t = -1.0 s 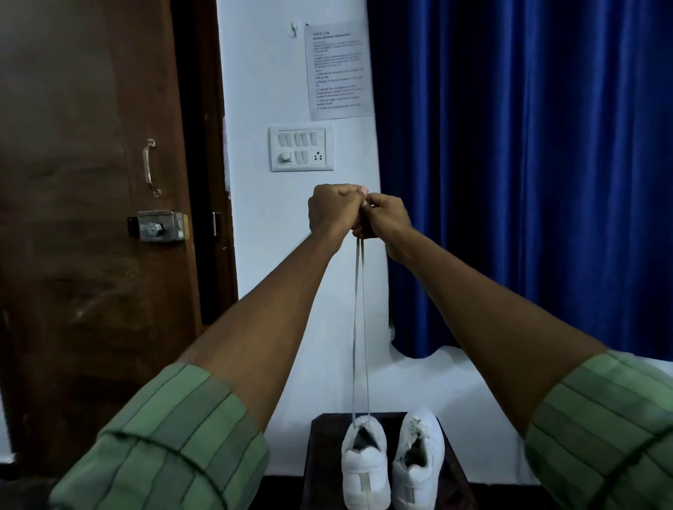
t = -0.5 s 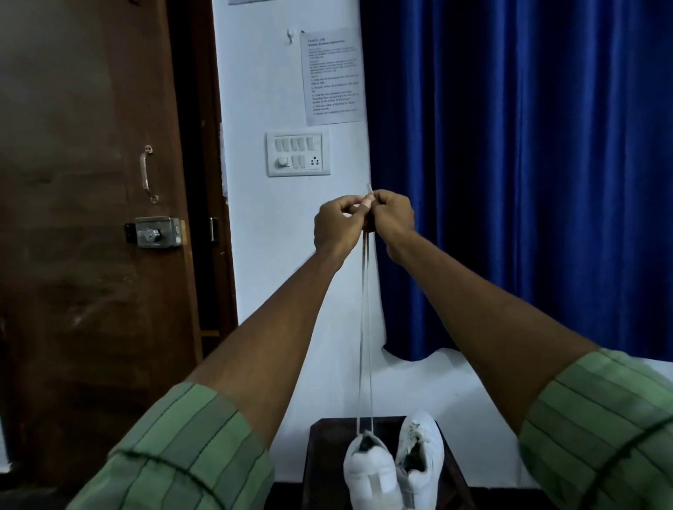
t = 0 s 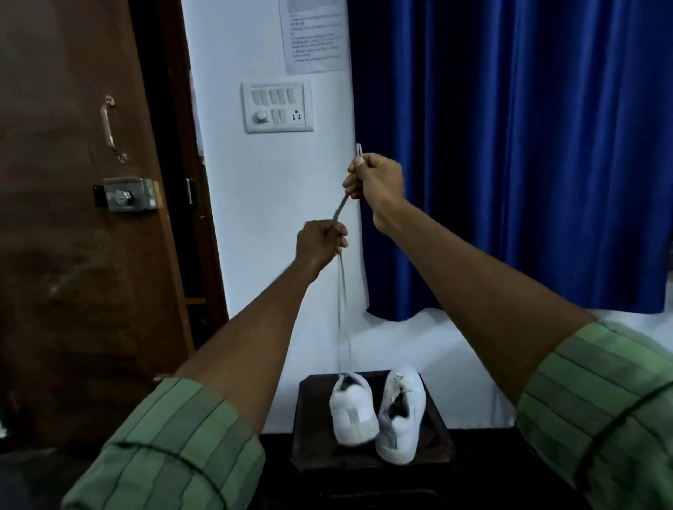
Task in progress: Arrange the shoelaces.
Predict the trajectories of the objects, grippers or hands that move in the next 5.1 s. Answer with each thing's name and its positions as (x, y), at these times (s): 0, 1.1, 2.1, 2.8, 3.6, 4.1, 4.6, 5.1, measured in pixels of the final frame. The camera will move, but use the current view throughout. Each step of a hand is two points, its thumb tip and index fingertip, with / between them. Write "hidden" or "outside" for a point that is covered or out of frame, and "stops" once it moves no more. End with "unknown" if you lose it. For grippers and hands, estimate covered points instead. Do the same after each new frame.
white sneaker: (353, 410) (348, 408) (341, 416) (341, 432) (346, 426) stops
white shoelace: (342, 263) (336, 310) (345, 356) (334, 393) (340, 409) (339, 404) stops
left hand: (332, 234)/(345, 240) (338, 322)/(347, 334) (345, 338)/(354, 338) (331, 398)/(329, 398) (328, 419)/(324, 410) (332, 413)/(332, 411) (334, 417)/(340, 407) (330, 415)/(325, 409)
right hand: (363, 167)/(350, 177) (343, 286)/(340, 280) (350, 369)/(345, 364) (337, 404)/(348, 399) (344, 416)/(357, 421) (349, 415)/(354, 415) (347, 418)/(343, 413) (344, 426)/(336, 424)

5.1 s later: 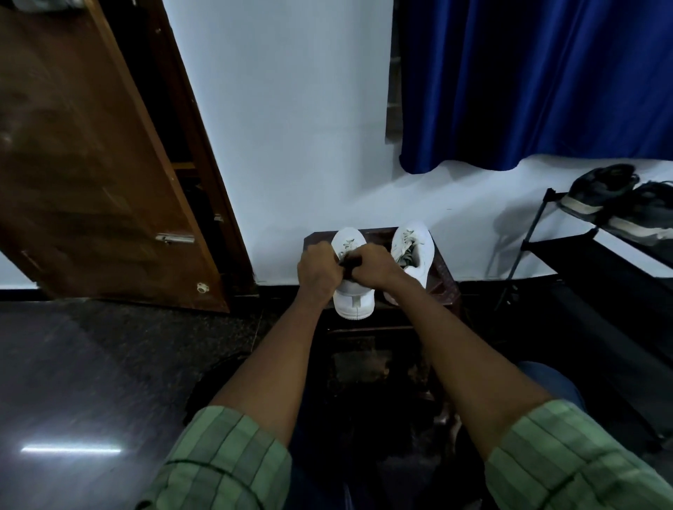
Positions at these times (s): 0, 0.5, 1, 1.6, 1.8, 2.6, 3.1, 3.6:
white sneaker: (352, 276) (368, 263) (370, 261) (405, 259) (466, 243) outside outside outside
white sneaker: (411, 259) (417, 257) (415, 255) (476, 260) (569, 248) outside outside outside
white shoelace: (349, 252) (365, 249) (370, 245) (406, 240) (469, 221) outside outside outside
left hand: (337, 265)/(332, 261) (350, 256)/(352, 257) (351, 249)/(354, 251) (395, 242)/(406, 262) (457, 228)/(466, 248) outside outside outside
right hand: (352, 275)/(344, 273) (373, 265)/(371, 245) (356, 280)/(368, 278) (409, 277)/(414, 272) (467, 260)/(474, 254) outside outside outside

